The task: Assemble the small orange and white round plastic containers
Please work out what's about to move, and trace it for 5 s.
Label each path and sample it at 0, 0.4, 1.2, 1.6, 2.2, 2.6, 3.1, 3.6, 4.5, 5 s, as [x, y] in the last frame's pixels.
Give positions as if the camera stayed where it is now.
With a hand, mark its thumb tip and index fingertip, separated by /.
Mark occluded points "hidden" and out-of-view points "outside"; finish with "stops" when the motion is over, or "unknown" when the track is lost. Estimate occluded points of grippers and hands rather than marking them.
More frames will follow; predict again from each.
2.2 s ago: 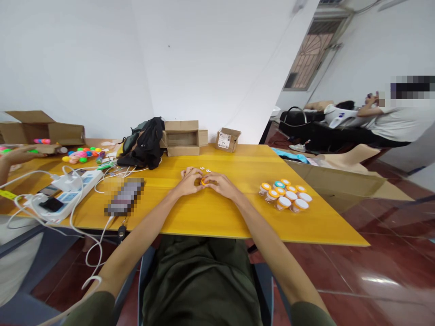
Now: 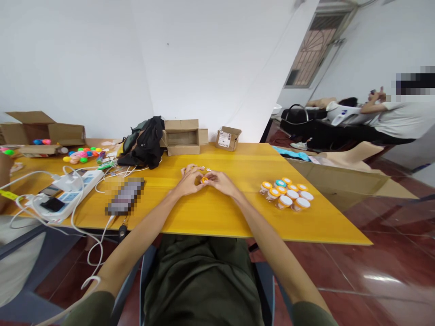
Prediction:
left hand: [206, 184]/[205, 181] [206, 180]/[205, 176] [208, 176]/[209, 171] [208, 172]/[211, 171] [205, 172]/[206, 171] [208, 176]/[206, 172] [211, 181]/[208, 175] [207, 184]/[211, 175] [202, 182]/[207, 171] [201, 179]/[206, 171]
right hand: [202, 183]/[202, 182] [202, 180]/[204, 177] [205, 176]/[206, 174] [205, 175]/[205, 172] [204, 177]/[204, 173] [204, 177]/[206, 175] [206, 177]/[206, 177] [201, 180]/[205, 180] [214, 175]/[209, 174] [215, 172]/[212, 175]

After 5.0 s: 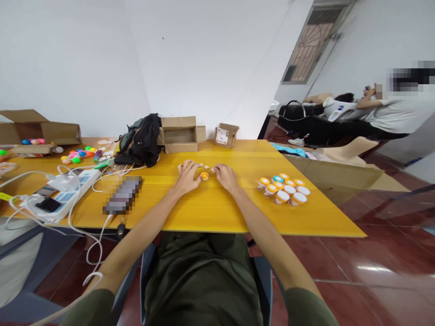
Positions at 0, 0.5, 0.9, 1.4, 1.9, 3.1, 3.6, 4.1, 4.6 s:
small white plastic insert: [213, 169] [212, 169] [202, 168] stops
left hand: [199, 177]/[204, 168] [197, 174]/[201, 166] [200, 171]/[204, 168] [195, 167]/[199, 164] [197, 169]/[201, 165] [200, 168]/[202, 164] stops
right hand: [213, 170]/[210, 172] [212, 168]/[211, 168] [201, 167]/[202, 169] [206, 171]/[202, 171] [204, 166]/[201, 166] [201, 165]/[202, 166] stops

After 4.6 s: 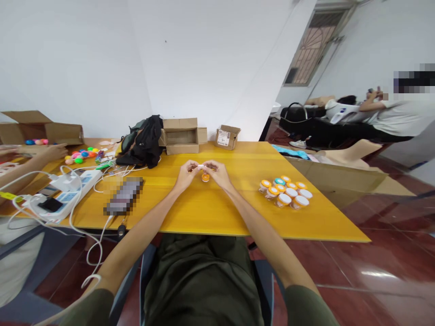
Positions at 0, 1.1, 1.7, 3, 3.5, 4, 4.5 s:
right hand: [200, 168]/[201, 169] [208, 162]/[204, 157] [207, 170]/[203, 171] [202, 163]/[201, 163] [200, 167]/[197, 167] stops

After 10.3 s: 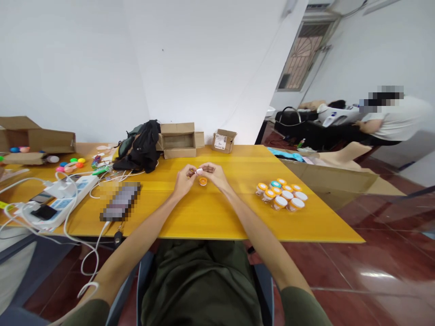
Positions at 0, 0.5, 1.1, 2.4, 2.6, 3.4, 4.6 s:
left hand: [199, 173]/[197, 173] [200, 173]/[197, 174] [205, 185]/[202, 174] stops
right hand: [195, 174]/[199, 171] [196, 174]/[198, 172] [201, 177]/[204, 176] [202, 177]/[200, 181] [202, 177]/[199, 178] [202, 176]/[200, 179] [203, 185]/[201, 183]

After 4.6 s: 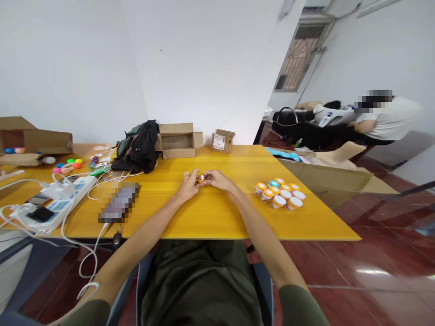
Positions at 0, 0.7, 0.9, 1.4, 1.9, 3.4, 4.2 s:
left hand: [202, 184]/[202, 173] [193, 180]/[196, 171] [187, 179]/[188, 171] [194, 175]/[192, 172] [196, 174]/[194, 171] [200, 184]/[200, 176] [201, 183]/[201, 180]
right hand: [202, 185]/[200, 184] [204, 177]/[205, 175] [218, 157]/[217, 157] [199, 187]/[201, 178] [197, 188]/[199, 181] [197, 182]/[196, 176] [198, 182]/[197, 178]

